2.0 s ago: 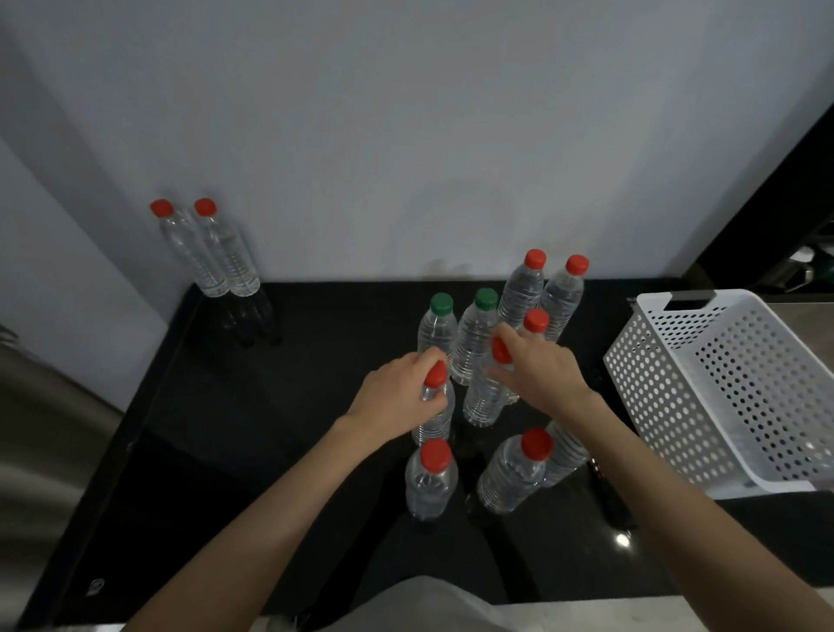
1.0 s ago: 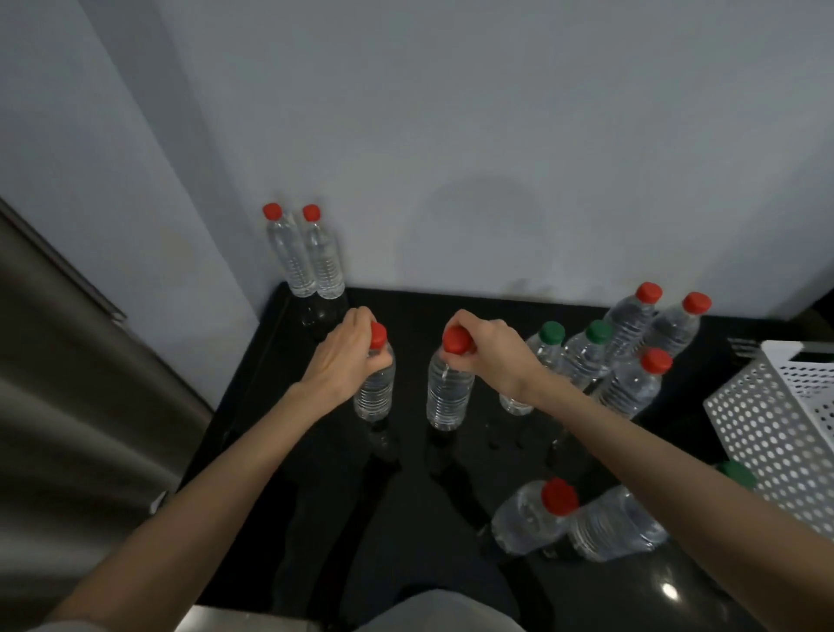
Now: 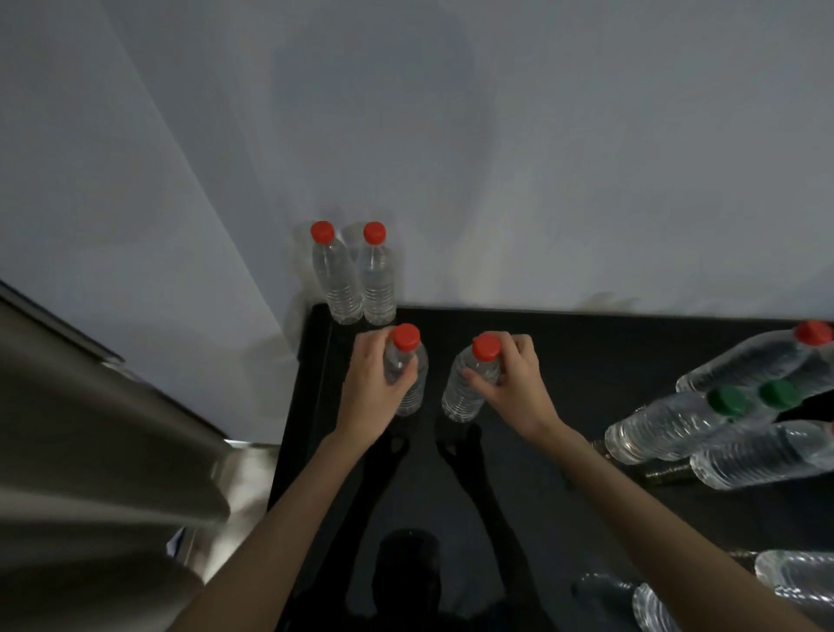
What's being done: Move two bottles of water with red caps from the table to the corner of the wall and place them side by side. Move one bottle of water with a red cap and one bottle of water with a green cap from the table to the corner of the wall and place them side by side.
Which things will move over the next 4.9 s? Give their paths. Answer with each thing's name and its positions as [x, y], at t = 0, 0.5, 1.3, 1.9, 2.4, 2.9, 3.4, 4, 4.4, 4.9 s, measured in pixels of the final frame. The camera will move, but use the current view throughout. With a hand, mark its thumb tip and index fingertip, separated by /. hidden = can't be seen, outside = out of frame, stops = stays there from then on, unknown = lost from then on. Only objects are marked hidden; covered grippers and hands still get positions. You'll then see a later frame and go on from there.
red-capped water bottle: [405, 373] [408, 357] [422, 275] [413, 290] [416, 279] stops
red-capped water bottle: [470, 381] [466, 366] [458, 279] [455, 283] stops
left hand: [417, 363]/[401, 332] [430, 364]/[406, 319] [448, 277]/[423, 248] [413, 310]/[398, 316] [411, 290]/[422, 306] [389, 303]/[391, 324] [369, 298]/[379, 300] [430, 342]/[434, 316] [733, 398]/[726, 336] [778, 434]/[776, 376]
right hand: [464, 378]/[476, 343] [453, 372]/[471, 330] [440, 276]/[462, 247] [443, 287]/[462, 246] [440, 284]/[462, 245] [438, 281]/[464, 249] [438, 281]/[464, 249] [547, 329]/[548, 294] [814, 427]/[814, 375] outside

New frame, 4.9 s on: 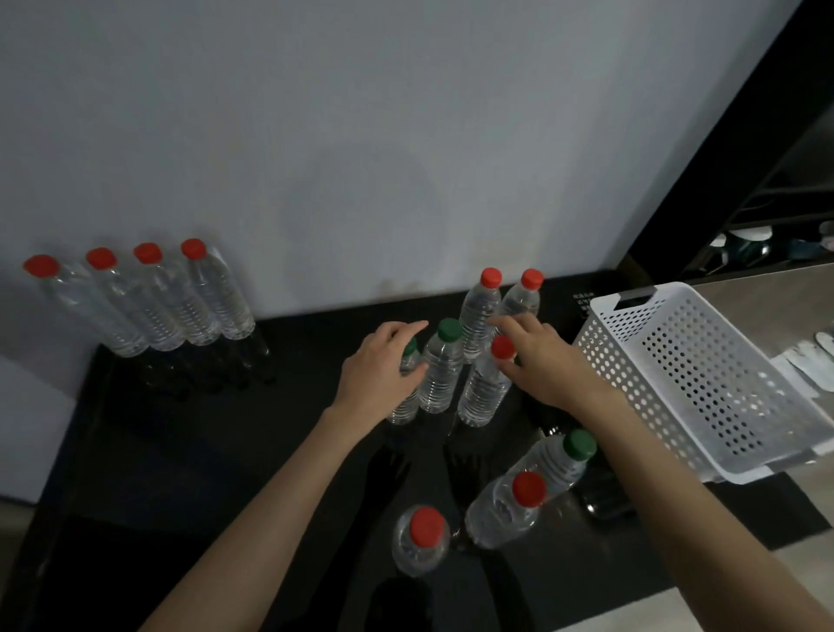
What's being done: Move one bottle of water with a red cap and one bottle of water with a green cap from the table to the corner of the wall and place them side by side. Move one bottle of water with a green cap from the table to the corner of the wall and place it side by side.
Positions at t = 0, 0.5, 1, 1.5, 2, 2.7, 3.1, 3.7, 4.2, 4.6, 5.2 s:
green-capped water bottle: [405, 384] [405, 386] [358, 401] [167, 419] [78, 367] [89, 348] [94, 351] [80, 350] [86, 341] stops
red-capped water bottle: [486, 384] [481, 398] [427, 412] [307, 368] [244, 311] [254, 290] stops
left hand: [429, 363]/[425, 316] [416, 357]/[414, 326] [363, 370]/[352, 360] [157, 372]/[147, 368] [63, 333]/[47, 329] [83, 313]/[73, 313] [68, 356]/[57, 343] [105, 383]/[128, 381] [84, 364]/[110, 371] [77, 353]/[95, 351] [296, 358]/[300, 327]
right hand: [494, 364]/[491, 319] [473, 389]/[482, 371] [412, 385]/[419, 362] [272, 332]/[280, 313] [206, 274]/[222, 260] [226, 253]/[241, 248] [181, 269]/[183, 255] [40, 327]/[47, 307] [36, 315]/[38, 299] [45, 302]/[38, 278] [330, 312]/[319, 293]

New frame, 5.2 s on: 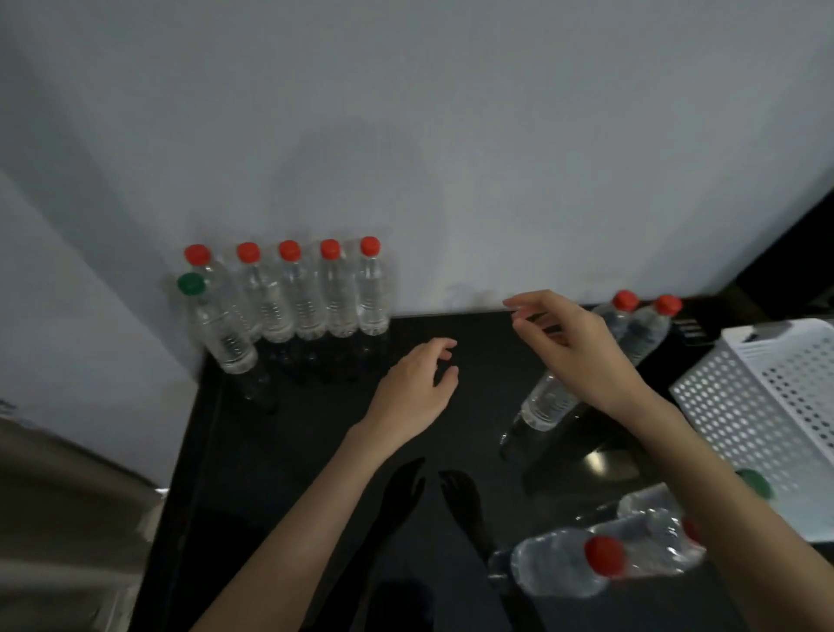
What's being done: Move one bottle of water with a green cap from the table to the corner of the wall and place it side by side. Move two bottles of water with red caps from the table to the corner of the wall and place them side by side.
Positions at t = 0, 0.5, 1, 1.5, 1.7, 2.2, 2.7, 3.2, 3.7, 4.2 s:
green-capped water bottle: [554, 395] [554, 395] [568, 386] [500, 369] [434, 363] [286, 338] [262, 323] stops
left hand: [457, 364]/[455, 333] [597, 386]/[569, 339] [601, 397]/[576, 366] [523, 381]/[498, 341] [445, 376]/[424, 344] [273, 355]/[288, 364] [255, 350]/[259, 350] [258, 347]/[265, 343] [269, 341]/[274, 324] [482, 433]/[485, 393]
right hand: [515, 323]/[503, 303] [598, 368]/[589, 325] [580, 365]/[581, 344] [505, 340]/[506, 323] [432, 329]/[437, 311] [269, 310]/[275, 294] [236, 293]/[243, 281] [237, 295]/[240, 280] [318, 303]/[307, 277] [604, 416]/[590, 386]

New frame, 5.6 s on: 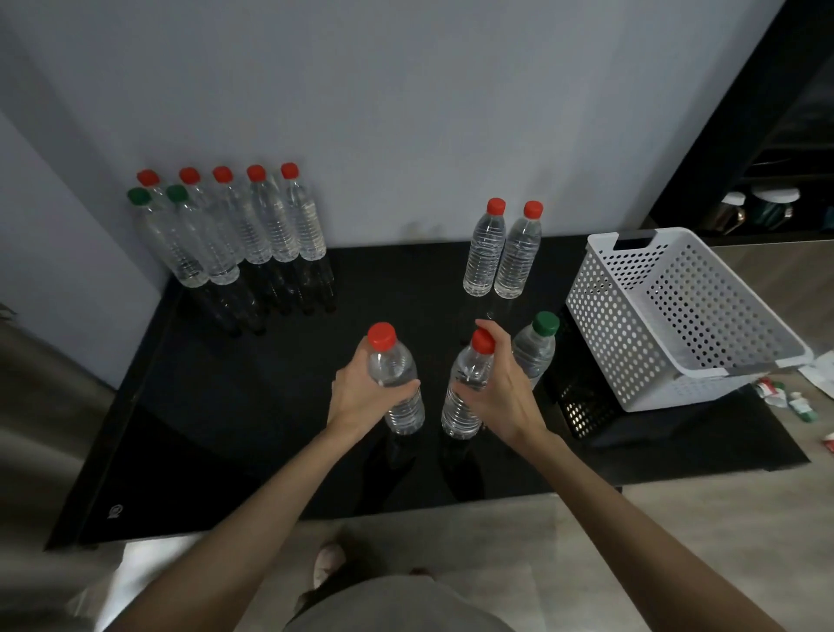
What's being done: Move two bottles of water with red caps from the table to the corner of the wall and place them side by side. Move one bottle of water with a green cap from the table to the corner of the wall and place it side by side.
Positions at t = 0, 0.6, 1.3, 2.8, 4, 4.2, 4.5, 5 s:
red-capped water bottle: [395, 381] [307, 279] [319, 226] [333, 223] [341, 216] stops
red-capped water bottle: [467, 386] [382, 280] [350, 213] [355, 213] stops
left hand: [419, 386]/[390, 344] [326, 278]/[298, 244] [331, 221]/[316, 200] [321, 218]/[335, 238] [346, 211]/[347, 191] [404, 233]/[406, 205] [493, 313]/[491, 283] [534, 377]/[518, 351]
right hand: [455, 382]/[478, 320] [370, 280]/[385, 214] [339, 212]/[351, 163] [339, 210]/[356, 183] [391, 206]/[394, 190] [450, 226]/[454, 210] [526, 298]/[529, 283] [518, 324]/[534, 316]

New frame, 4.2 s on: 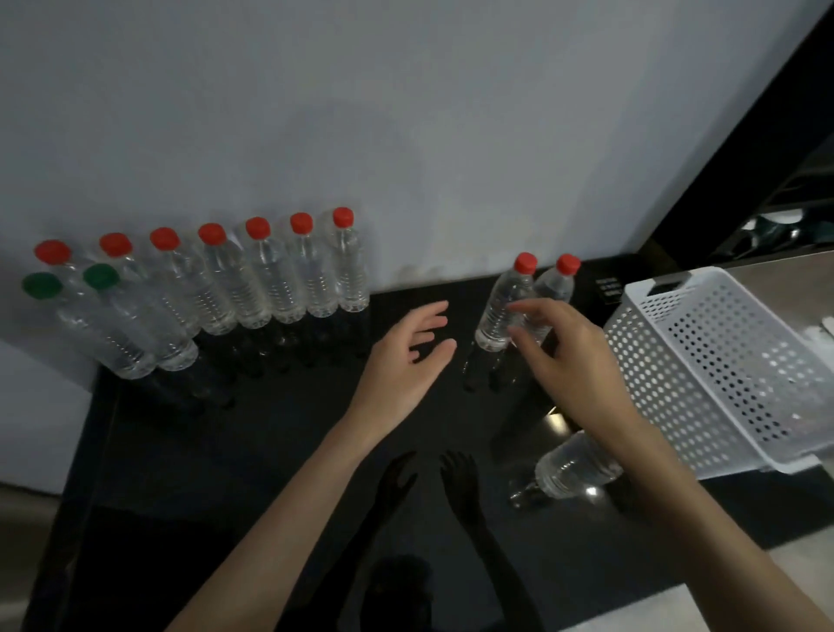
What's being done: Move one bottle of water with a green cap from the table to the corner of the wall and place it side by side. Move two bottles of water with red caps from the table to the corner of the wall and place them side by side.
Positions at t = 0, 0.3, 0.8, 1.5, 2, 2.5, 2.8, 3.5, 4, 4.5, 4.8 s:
green-capped water bottle: [582, 463] [582, 463] [585, 453] [373, 380] [211, 329] [193, 313] stops
red-capped water bottle: [549, 295] [549, 295] [549, 295] [549, 295] [549, 295] [549, 295] [549, 295] [549, 295] [549, 295] [539, 309] [536, 313]
left hand: [453, 342]/[449, 300] [567, 427]/[551, 379] [608, 484]/[575, 443] [381, 405]/[359, 379] [204, 347]/[200, 340] [189, 353]/[190, 342] [188, 347]/[188, 338] [300, 322]/[299, 302] [517, 265]/[499, 236] [539, 278]/[531, 250] [530, 277]/[521, 251]
right hand: [513, 329]/[512, 303] [608, 407]/[604, 382] [598, 437]/[612, 422] [355, 359]/[362, 339] [172, 304]/[183, 288] [155, 289]/[165, 274] [155, 289]/[165, 273] [334, 279]/[326, 252] [550, 260]/[551, 231] [553, 271]/[553, 254] [553, 278]/[553, 261]

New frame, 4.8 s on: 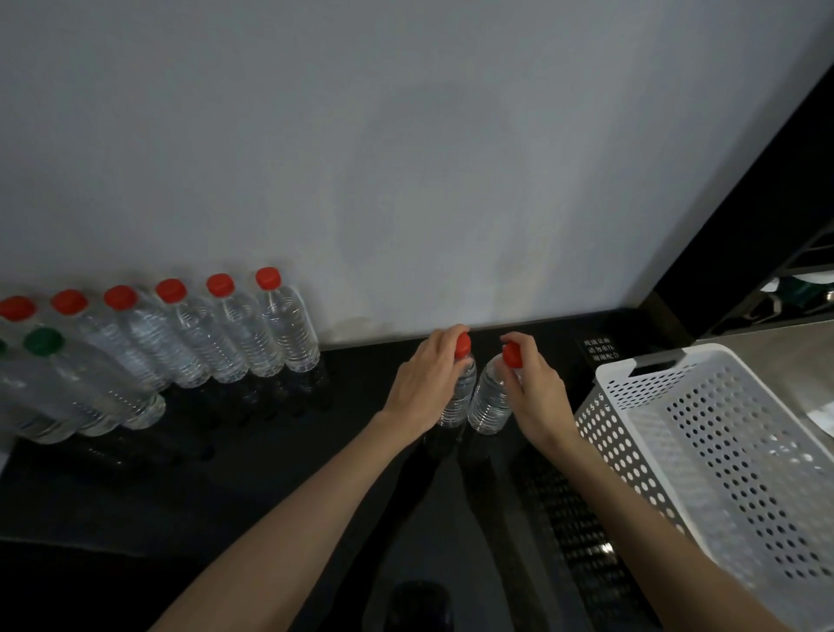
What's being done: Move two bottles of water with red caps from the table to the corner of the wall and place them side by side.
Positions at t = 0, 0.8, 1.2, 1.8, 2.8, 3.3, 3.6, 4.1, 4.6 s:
red-capped water bottle: [456, 384] [225, 417] [141, 417] [129, 415] [116, 376] [137, 382] [124, 368] [109, 368] [109, 368]
red-capped water bottle: [493, 392] [290, 408] [201, 407] [190, 408] [169, 368] [160, 368] [154, 365] [145, 364] [137, 351]
left hand: [471, 360]/[463, 326] [212, 385]/[205, 350] [125, 385]/[112, 346] [156, 433]/[110, 386] [159, 397]/[99, 366] [147, 403]/[185, 418] [138, 388]/[185, 401] [150, 391]/[180, 402] [159, 344]/[159, 318]
right hand: [499, 361]/[502, 339] [265, 371]/[266, 351] [174, 374]/[175, 353] [165, 421]/[152, 359] [162, 374]/[151, 316] [160, 374]/[151, 314] [155, 373]/[147, 315] [155, 372]/[160, 311] [247, 298]/[259, 266]

